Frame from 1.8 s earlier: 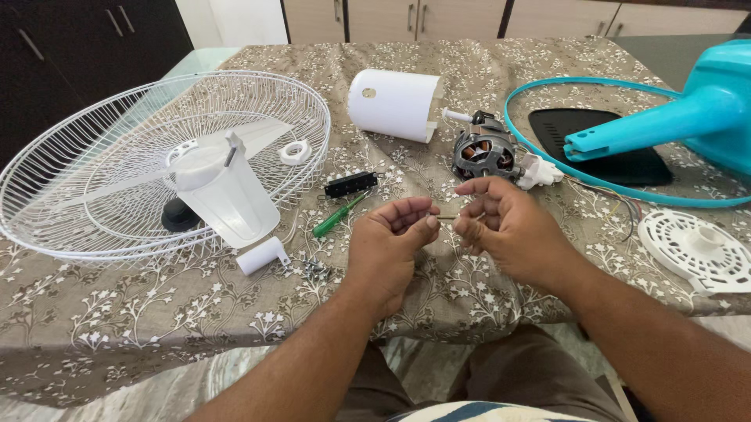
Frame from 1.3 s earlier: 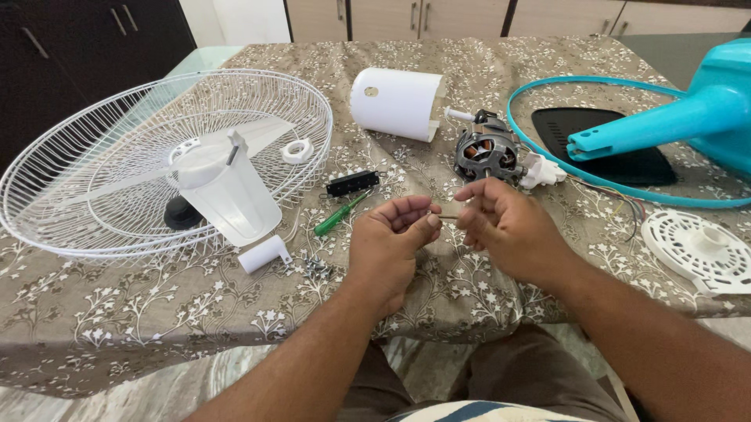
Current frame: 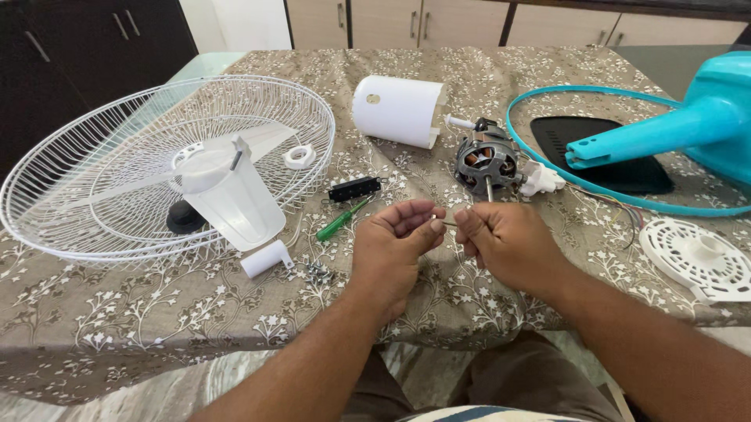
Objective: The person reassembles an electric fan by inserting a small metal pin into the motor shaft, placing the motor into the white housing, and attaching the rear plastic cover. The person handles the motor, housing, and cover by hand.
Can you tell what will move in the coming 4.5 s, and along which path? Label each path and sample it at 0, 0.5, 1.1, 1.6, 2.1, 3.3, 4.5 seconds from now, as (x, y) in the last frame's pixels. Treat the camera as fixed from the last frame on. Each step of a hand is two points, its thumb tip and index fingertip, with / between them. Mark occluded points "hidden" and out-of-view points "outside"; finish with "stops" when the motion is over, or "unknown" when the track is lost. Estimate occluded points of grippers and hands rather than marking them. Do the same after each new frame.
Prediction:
brass-colored metal pin: (448, 223) (455, 208) (450, 205) (451, 204) (452, 205) (453, 203) (464, 202)
left hand: (438, 222)/(436, 207) (440, 211)/(433, 193) (435, 205)/(427, 188) (436, 203)/(428, 189) (437, 205)/(428, 187) (431, 189)/(439, 207) (450, 206)/(451, 196)
right hand: (455, 216)/(463, 240) (464, 201)/(459, 220) (470, 214)/(471, 190) (462, 189)/(462, 219) (459, 219)/(460, 202) (463, 210)/(464, 195) (469, 214)/(472, 194)

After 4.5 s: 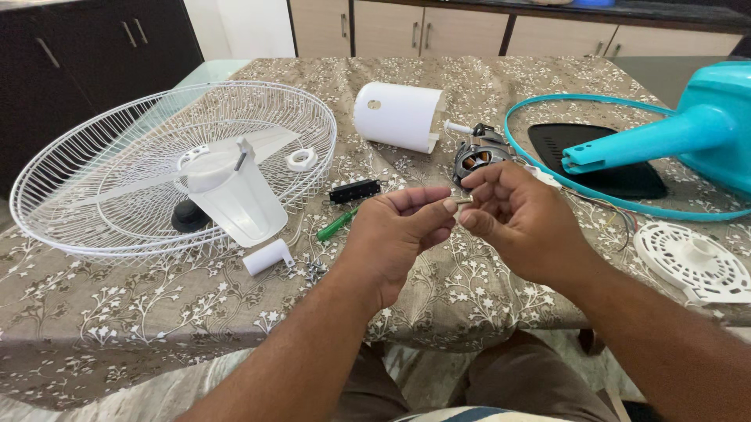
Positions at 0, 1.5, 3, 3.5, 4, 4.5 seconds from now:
right hand: (466, 213)/(469, 195) (462, 221)/(466, 185) (462, 219)/(471, 205) (463, 207)/(468, 220) (468, 207)/(471, 222) (467, 198)/(468, 217)

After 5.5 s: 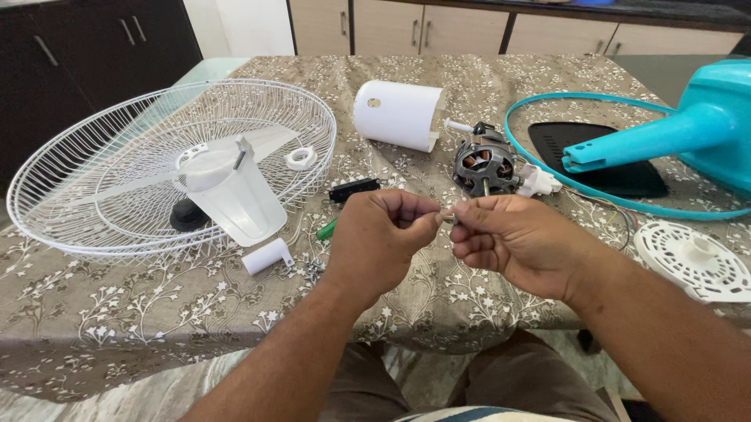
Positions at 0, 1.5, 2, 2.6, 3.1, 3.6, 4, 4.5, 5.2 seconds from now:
brass-colored metal pin: (448, 218) (444, 222) (431, 222) (408, 217) (394, 220) (377, 228) (372, 214) (368, 215) (361, 217)
left hand: (438, 218)/(437, 217) (432, 222)/(431, 219) (419, 222)/(421, 220) (398, 220)/(398, 219) (384, 222)/(385, 218) (376, 232)/(375, 229) (317, 274)/(314, 263) (274, 281)/(268, 270) (308, 285)/(307, 270)
right hand: (459, 200)/(451, 218) (452, 201)/(434, 215) (452, 219)/(444, 201) (432, 192)/(413, 205) (411, 204)/(395, 214) (398, 218)/(395, 222) (388, 215)/(393, 205) (347, 235)/(354, 227) (329, 282)/(335, 270)

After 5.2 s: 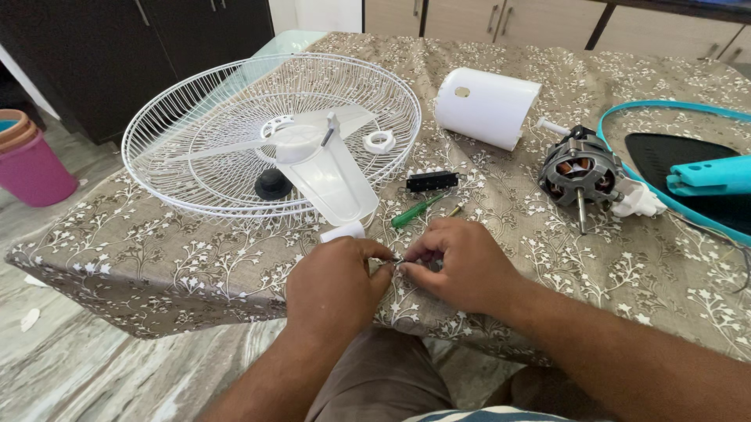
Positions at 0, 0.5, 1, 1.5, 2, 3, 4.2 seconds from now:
left hand: (389, 272)/(388, 257) (395, 272)/(396, 260) (400, 271)/(399, 259) (379, 268)/(375, 253) (380, 268)/(377, 258) (384, 268)/(375, 262) (372, 264)/(364, 257)
right hand: (407, 272)/(413, 261) (458, 233)/(463, 227) (433, 259)/(439, 256) (402, 270)/(409, 262) (462, 216)/(469, 211) (392, 263)/(397, 251) (397, 275)/(396, 265)

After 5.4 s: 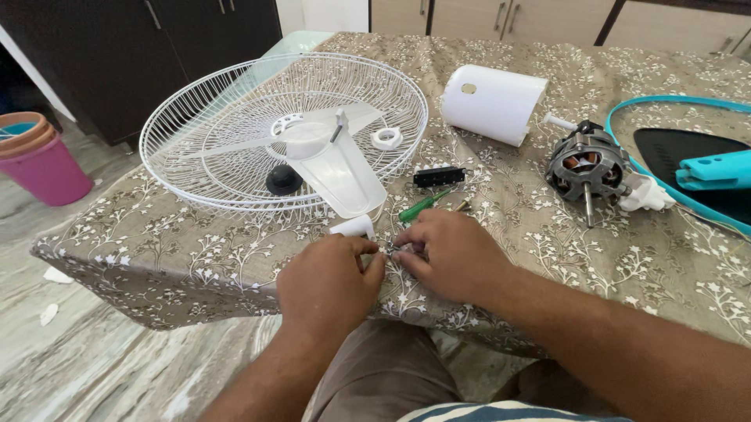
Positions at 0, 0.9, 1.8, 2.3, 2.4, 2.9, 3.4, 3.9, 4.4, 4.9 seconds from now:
bunch of small screws: (390, 250) (400, 241) (579, 252) (669, 257) stops
left hand: (382, 257)/(376, 247) (397, 253)/(388, 249) (679, 273)/(661, 268) (683, 261)/(668, 259) (679, 265)/(670, 256) (661, 297)/(655, 284) (393, 261)/(388, 248) (369, 259)/(361, 252) (372, 259)/(364, 253) (379, 257)/(371, 248)
right hand: (400, 259)/(403, 247) (412, 233)/(415, 230) (683, 254)/(689, 249) (691, 255)/(693, 253) (696, 256)/(694, 253) (705, 219)/(722, 210) (440, 246)/(441, 233) (395, 256)/(384, 235) (401, 259)/(397, 233) (399, 245)/(409, 242)

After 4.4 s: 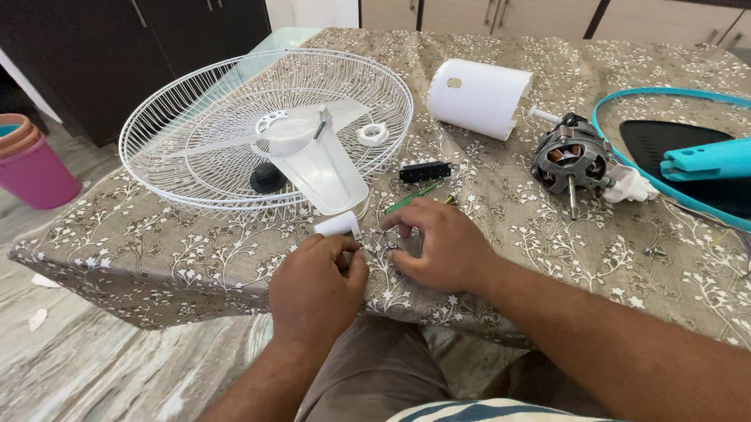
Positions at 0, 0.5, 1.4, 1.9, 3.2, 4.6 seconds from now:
left hand: (363, 255)/(354, 250) (369, 253)/(362, 244) (387, 232)/(381, 236) (437, 217)/(425, 216) (566, 260)/(550, 256) (555, 251)/(543, 248)
right hand: (392, 255)/(387, 229) (390, 241)/(400, 238) (414, 214)/(414, 211) (449, 224)/(440, 228) (675, 256)/(685, 248) (582, 180)/(572, 201)

